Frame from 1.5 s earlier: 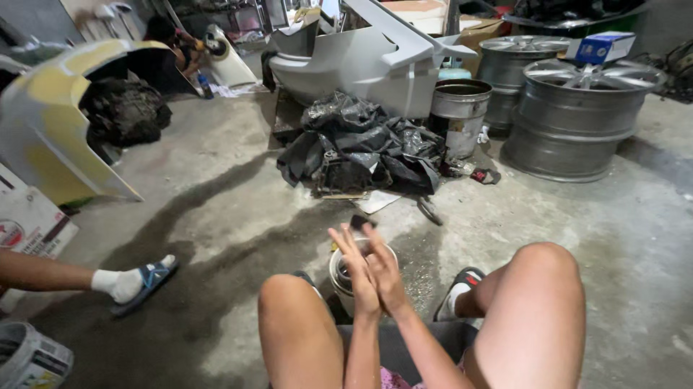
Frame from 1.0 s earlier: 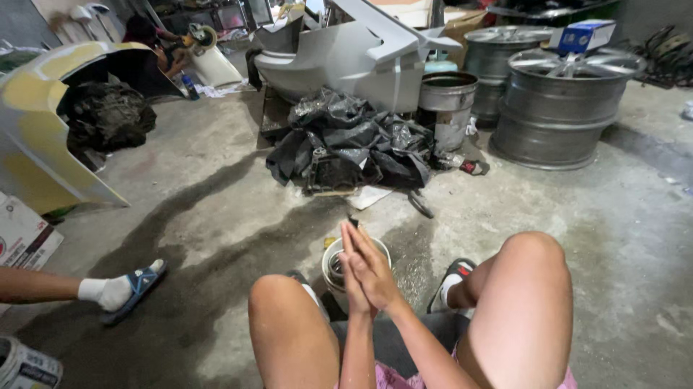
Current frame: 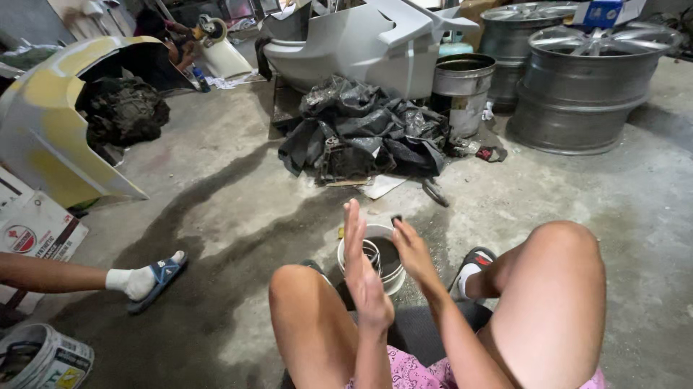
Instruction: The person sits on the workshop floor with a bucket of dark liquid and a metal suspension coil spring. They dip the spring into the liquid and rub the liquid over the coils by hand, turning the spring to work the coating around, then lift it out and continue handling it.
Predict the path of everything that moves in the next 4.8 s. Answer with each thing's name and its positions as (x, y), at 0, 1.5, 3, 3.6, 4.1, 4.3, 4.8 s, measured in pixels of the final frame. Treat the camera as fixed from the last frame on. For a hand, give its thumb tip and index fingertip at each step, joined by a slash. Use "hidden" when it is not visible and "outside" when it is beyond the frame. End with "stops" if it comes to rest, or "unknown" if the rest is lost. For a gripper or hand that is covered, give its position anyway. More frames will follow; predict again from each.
black metal coil spring: (368, 257) (373, 241) (358, 245) (363, 250) (366, 248) (366, 246) (357, 245)
small dark sandpaper piece: (396, 220) (413, 198) (401, 258) (424, 259) (421, 263) (400, 254) (351, 247)
left hand: (369, 269)/(358, 223) (395, 241)/(384, 246) (330, 237)/(344, 240) (332, 241)/(346, 244) (335, 242)/(348, 245) (342, 237)/(349, 242) (350, 237)/(349, 237)
right hand: (391, 227)/(391, 215) (426, 206)/(417, 200) (388, 259)/(397, 244) (399, 267)/(420, 245) (405, 264)/(416, 250) (390, 245)/(391, 233) (338, 246)/(341, 234)

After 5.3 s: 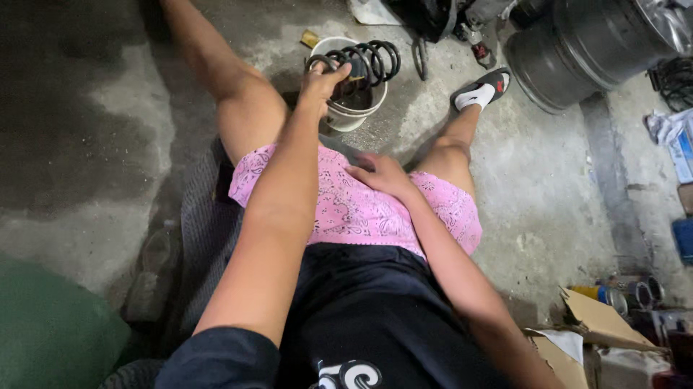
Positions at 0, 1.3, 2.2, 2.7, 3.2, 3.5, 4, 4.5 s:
black metal coil spring: (355, 66) (348, 55) (348, 46) (360, 44) (364, 35) (361, 37) (372, 43) (380, 42)
small dark sandpaper piece: (355, 68) (350, 58) hidden hidden hidden hidden hidden (370, 53)
left hand: (358, 55)/(348, 54) (354, 45)/(346, 38) (354, 39)/(343, 32) (368, 37)/(348, 40) (377, 13)/(347, 7) (370, 17)/(349, 22) (371, 38)/(364, 30) (372, 36)/(368, 40)
right hand: (348, 169)/(357, 166) (304, 109)/(301, 99) (438, 111)/(438, 97) (326, 127)/(317, 106) (251, 34)/(263, 26) (299, 99)/(290, 53) (398, 80)/(396, 79) (366, 52)/(373, 32)

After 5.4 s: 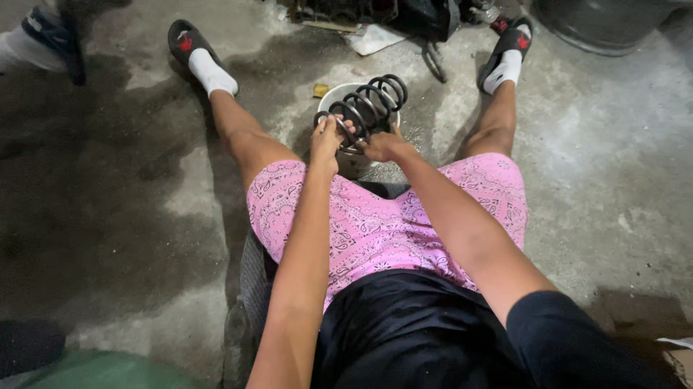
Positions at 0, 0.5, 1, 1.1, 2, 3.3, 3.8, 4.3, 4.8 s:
black metal coil spring: (363, 108) (366, 106) (362, 106) (361, 106) (354, 109) (377, 94) (383, 103) (384, 117) (376, 127)
small dark sandpaper piece: (344, 116) (336, 113) (353, 125) (356, 127) (382, 145) (440, 63) (423, 67) (374, 101) (359, 116)
left hand: (332, 104)/(345, 106) (319, 107)/(340, 111) (304, 112)/(333, 120) (304, 109)/(336, 118) (321, 100)/(339, 115) (329, 92)/(343, 99) (322, 95)/(362, 97) (346, 102)/(363, 91) (336, 100)/(364, 112)
right hand: (351, 140)/(364, 147) (336, 108)/(334, 97) (324, 117)/(321, 113) (331, 125)/(329, 122) (378, 128)/(378, 123) (443, 59)/(440, 52) (434, 59)/(423, 55) (379, 91)/(376, 91) (358, 106)/(354, 105)

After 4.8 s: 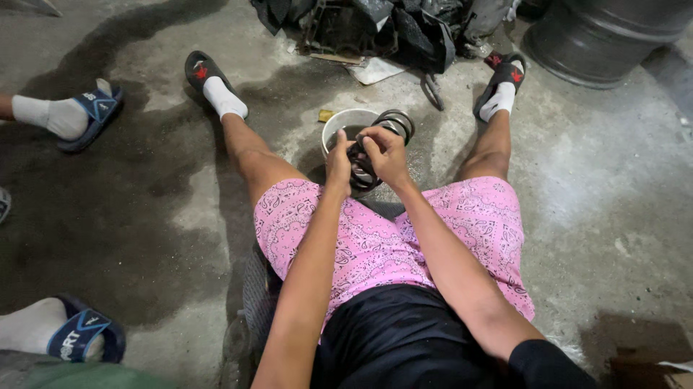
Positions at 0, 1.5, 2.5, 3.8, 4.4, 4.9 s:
black metal coil spring: (377, 151) (376, 112) (405, 129) (371, 135) (373, 132) (364, 128)
small dark sandpaper piece: (362, 140) (410, 115) (442, 109) (402, 111) (405, 107) (399, 115)
left hand: (341, 126)/(366, 137) (303, 133)/(334, 121) (406, 170)/(388, 128) (393, 167)/(391, 138) (387, 168)/(377, 125) (380, 159)/(367, 124)
right hand: (361, 132)/(358, 131) (424, 102)/(402, 99) (451, 101)/(436, 104) (409, 105)/(399, 107) (411, 102)/(401, 103) (404, 110)/(403, 106)

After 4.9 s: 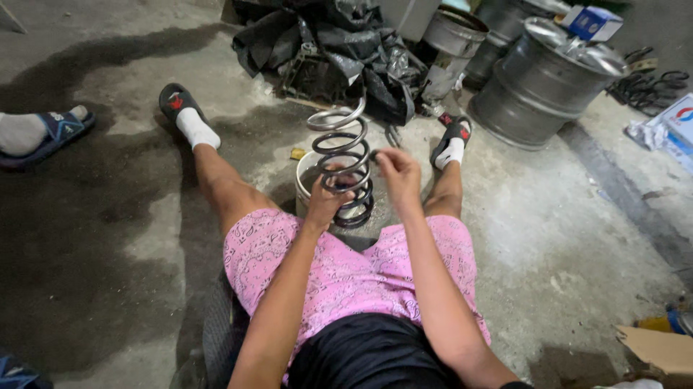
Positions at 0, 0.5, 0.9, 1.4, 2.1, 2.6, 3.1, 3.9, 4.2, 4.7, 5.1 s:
black metal coil spring: (343, 164) (335, 160) (343, 157) (347, 159) (350, 160) (351, 162) (351, 168) (351, 171) (337, 153) (343, 164) (350, 142)
small dark sandpaper piece: (375, 156) (359, 155) (361, 162) (358, 166) (371, 162) (338, 177) (371, 168) (387, 173) (390, 163) (348, 113) (318, 77)
left hand: (358, 192)/(346, 161) (346, 177)/(340, 160) (351, 182)/(340, 163) (361, 182)/(349, 167) (351, 175)/(353, 160) (347, 178)/(355, 167) (342, 185)/(356, 167) (341, 185)/(358, 164) (349, 177)/(337, 152) (357, 170)/(330, 154) (338, 154)/(328, 140)
right hand: (379, 151)/(378, 148) (361, 158)/(358, 153) (362, 168)/(360, 163) (364, 173)/(357, 163) (372, 166)/(372, 161) (357, 181)/(353, 175) (374, 172)/(372, 166) (396, 165)/(388, 164) (399, 158)/(391, 151) (299, 108)/(297, 102) (321, 69)/(326, 65)

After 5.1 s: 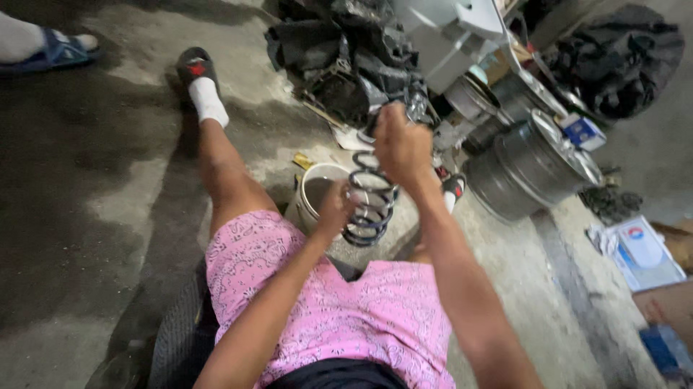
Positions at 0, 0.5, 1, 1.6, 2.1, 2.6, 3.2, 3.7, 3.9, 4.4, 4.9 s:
black metal coil spring: (374, 186) (357, 176) (348, 169) (339, 169) (323, 166) (330, 153) (302, 176) (295, 165) (305, 175) (315, 170) (318, 156)
left hand: (360, 194)/(351, 175) (326, 179)/(366, 189) (334, 184)/(337, 171) (322, 179)/(331, 172) (311, 175)/(319, 171) (324, 161)/(318, 158) (283, 154)/(300, 157) (289, 165)/(294, 165) (297, 172)/(299, 171) (293, 175)/(311, 174) (303, 163)/(318, 159)
right hand: (381, 116)/(386, 113) (377, 95)/(375, 105) (356, 193)/(353, 182) (331, 225)/(333, 210) (330, 226)/(328, 218) (338, 217)/(337, 209) (323, 222)/(318, 221) (334, 215)/(335, 210) (335, 230)/(338, 230) (324, 231)/(324, 223) (355, 188)/(353, 180)

